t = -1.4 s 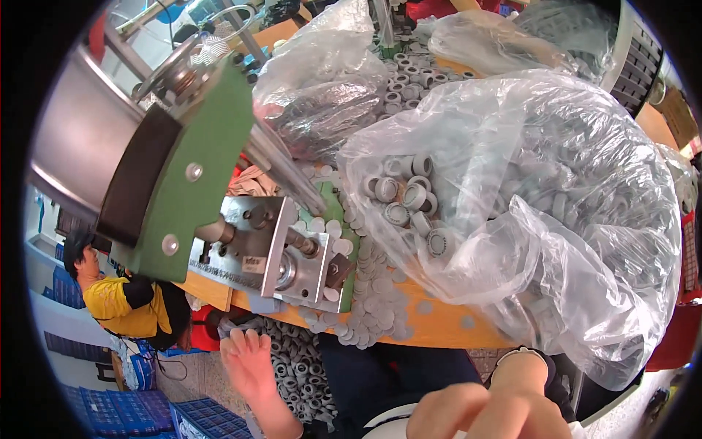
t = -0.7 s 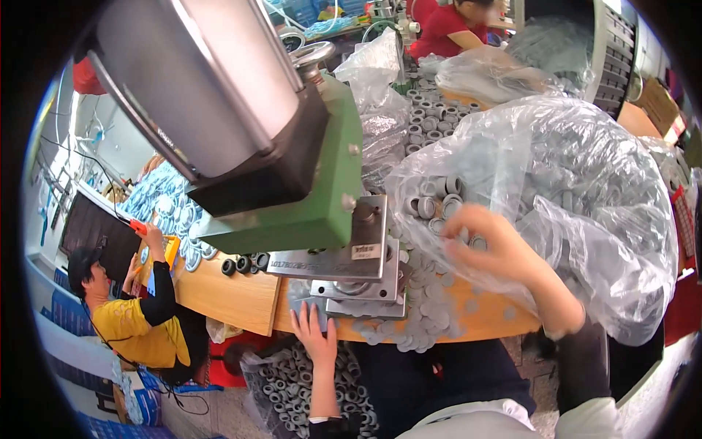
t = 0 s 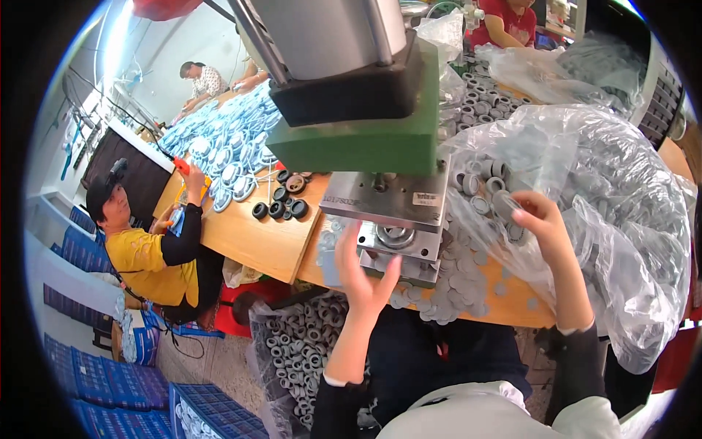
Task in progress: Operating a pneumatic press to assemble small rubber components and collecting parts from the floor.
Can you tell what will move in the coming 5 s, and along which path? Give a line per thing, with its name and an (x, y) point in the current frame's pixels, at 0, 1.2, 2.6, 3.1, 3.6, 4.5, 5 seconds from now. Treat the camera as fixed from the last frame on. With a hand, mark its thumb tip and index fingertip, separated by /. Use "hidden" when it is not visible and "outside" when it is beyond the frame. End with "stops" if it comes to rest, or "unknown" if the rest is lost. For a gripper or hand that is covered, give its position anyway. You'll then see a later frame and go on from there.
grey rubber ring: (505, 204) hidden (403, 233) hidden hidden hidden hidden
grey rubber ring: hidden hidden (501, 230) (421, 241) (412, 237) (396, 231) (394, 234)
left hand: (391, 256)/(359, 227) (328, 285)/(315, 275) (416, 227)/(397, 212) (309, 351)/(281, 356) (350, 259)/(344, 248) (409, 229)/(385, 210) (409, 227)/(386, 217)
right hand: (507, 216)/(509, 198) (393, 246)/(397, 222) (509, 253)/(511, 232) (424, 252)/(438, 217) (396, 249)/(400, 229) (504, 219)/(510, 212) (490, 227)/(498, 195)

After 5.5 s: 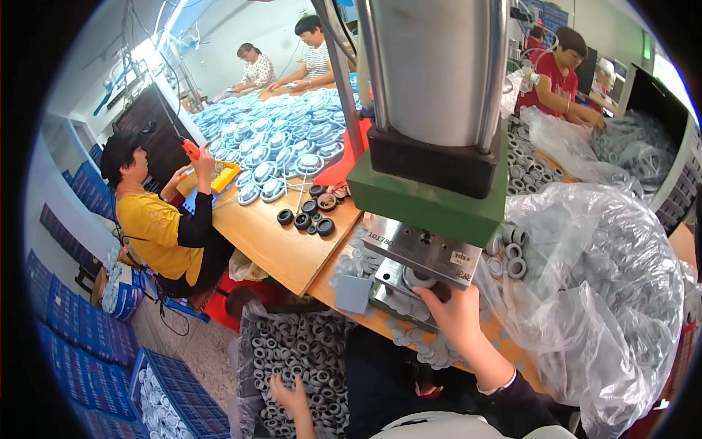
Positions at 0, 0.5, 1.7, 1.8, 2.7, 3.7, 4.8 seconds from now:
grey rubber ring: (420, 279) (402, 274) (297, 357) (297, 357) hidden hidden hidden
grey rubber ring: hidden (509, 251) (407, 278) (408, 277) (420, 277) (292, 355) hidden
grey rubber ring: hidden hidden hidden hidden (498, 258) (419, 283) hidden
left hand: (297, 377)/(277, 375) (360, 279)/(359, 274) (311, 345)/(289, 337) (305, 352)/(283, 345) (368, 282)/(365, 270) (303, 347)/(287, 345) (365, 294)/(354, 275)
right hand: (420, 290)/(432, 274) (499, 267)/(511, 251) (412, 292)/(425, 272) (411, 288)/(423, 272) (493, 273)/(504, 251) (414, 302)/(431, 273) (488, 263)/(506, 245)

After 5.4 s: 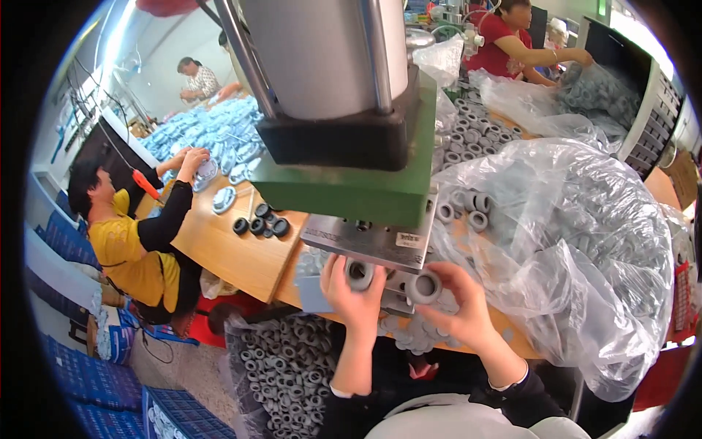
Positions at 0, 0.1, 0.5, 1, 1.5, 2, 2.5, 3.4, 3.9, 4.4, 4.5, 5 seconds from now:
grey rubber ring: (359, 273) (329, 307) hidden hidden hidden hidden hidden hidden hidden hidden hidden hidden
grey rubber ring: (423, 286) (399, 283) hidden hidden hidden (303, 344) hidden hidden hidden hidden hidden hidden
grey rubber ring: hidden hidden hidden (475, 218) (476, 271) (376, 274) (366, 275) (320, 320) (303, 336) hidden hidden hidden
grey rubber ring: hidden hidden hidden hidden hidden hidden hidden (456, 303) (382, 273) (368, 272) stops
left hand: (375, 269)/(350, 255) (343, 299)/(316, 291) (295, 321)/(276, 312) (320, 286)/(317, 273) (387, 244)/(367, 227) (311, 338)/(287, 333) (319, 287)/(312, 277) (393, 250)/(370, 234) (318, 332)/(295, 325) (317, 291)/(300, 276) (319, 287)/(310, 275) (323, 280)/(316, 269)
right hand: (421, 305)/(435, 264) (400, 301)/(412, 262) (375, 280)/(382, 250) (465, 227)/(475, 216) (466, 287)/(484, 259) (388, 289)/(401, 256) (405, 285)/(419, 254) (445, 318)/(460, 284) (381, 287)/(395, 255) (399, 290)/(413, 246) (428, 268)/(442, 237) (452, 213)/(462, 200)

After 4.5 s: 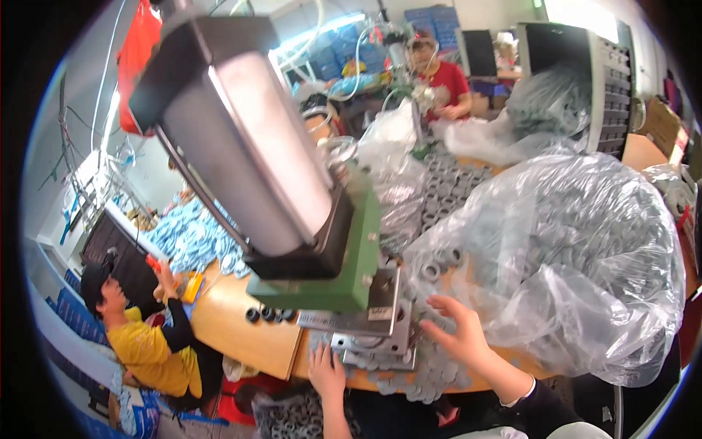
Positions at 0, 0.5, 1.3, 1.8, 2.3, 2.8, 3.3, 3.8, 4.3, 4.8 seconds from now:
large clear plastic bag of grey rings: (554, 261) (554, 261) (554, 261) (554, 261) (554, 261) (554, 261) (554, 261) (554, 261) (554, 261) (594, 271)
grey rubber ring: hidden (444, 253) (431, 334) (403, 335) (377, 336) (377, 336) (363, 345) hidden hidden hidden
grey rubber ring: hidden hidden hidden hidden (440, 264) (480, 295) (397, 343) hidden hidden hidden
left hand: (336, 356)/(326, 346) (339, 349)/(331, 340) (380, 328)/(355, 319) (324, 397)/(297, 394) (346, 349)/(341, 340) (378, 341)/(350, 321) (370, 338)/(351, 335) (328, 371)/(311, 362) (330, 349)/(321, 338) (378, 367)/(364, 358)
right hand: (424, 324)/(431, 295) (449, 265)/(456, 251) (421, 361)/(432, 333) (378, 343)/(379, 321) (432, 271)/(439, 255) (471, 307)/(481, 280) (396, 360)/(404, 326) (377, 345)/(384, 314) (633, 334)/(654, 321) (634, 356)/(633, 351)

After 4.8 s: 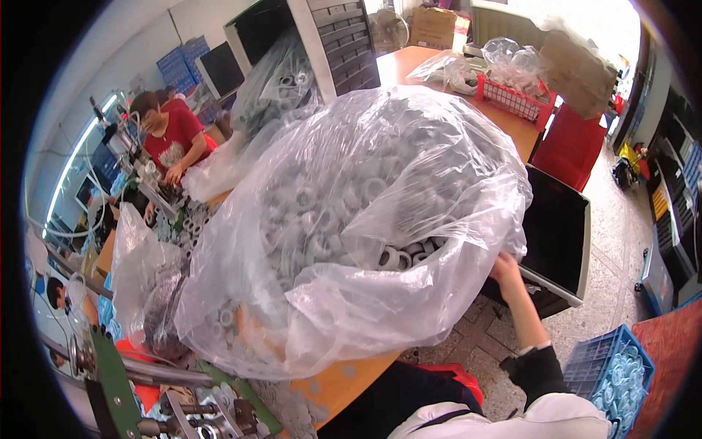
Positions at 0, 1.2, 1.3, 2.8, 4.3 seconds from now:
large clear plastic bag of grey rings: (362, 230) (352, 243) (342, 241) (332, 248) (324, 245)
left hand: outside (272, 372)/(248, 353) (261, 371)/(237, 353) (144, 353)/(143, 318) (380, 343)/(357, 325)
right hand: (488, 257)/(485, 249) (427, 273)/(428, 262) (420, 274)/(422, 262) (332, 338)/(341, 310) (457, 147)/(457, 158)

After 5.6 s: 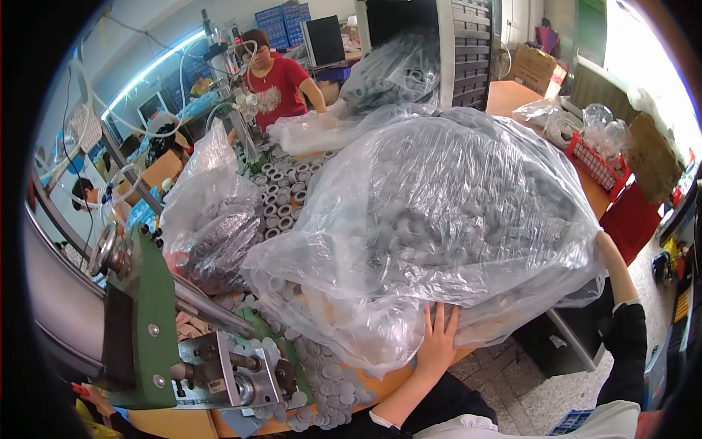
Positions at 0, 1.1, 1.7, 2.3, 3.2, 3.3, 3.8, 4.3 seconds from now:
large clear plastic bag of grey rings: (433, 236) (399, 238) (396, 241) (424, 248) (417, 239) (420, 245) (404, 265) (412, 258)
left hand: (451, 340)/(456, 308) (472, 346)/(452, 307) (456, 343)/(436, 317) (436, 342)/(427, 319) (431, 337)/(428, 314) (434, 347)/(436, 319) (434, 391)/(432, 371) (438, 375)/(433, 353)
right hand: (579, 246)/(577, 252) (506, 120)/(503, 125) (487, 134)/(489, 143) (555, 220)/(547, 222) (488, 302)/(509, 273) (488, 308)/(511, 279) (461, 341)/(467, 326) (496, 346)/(499, 333)

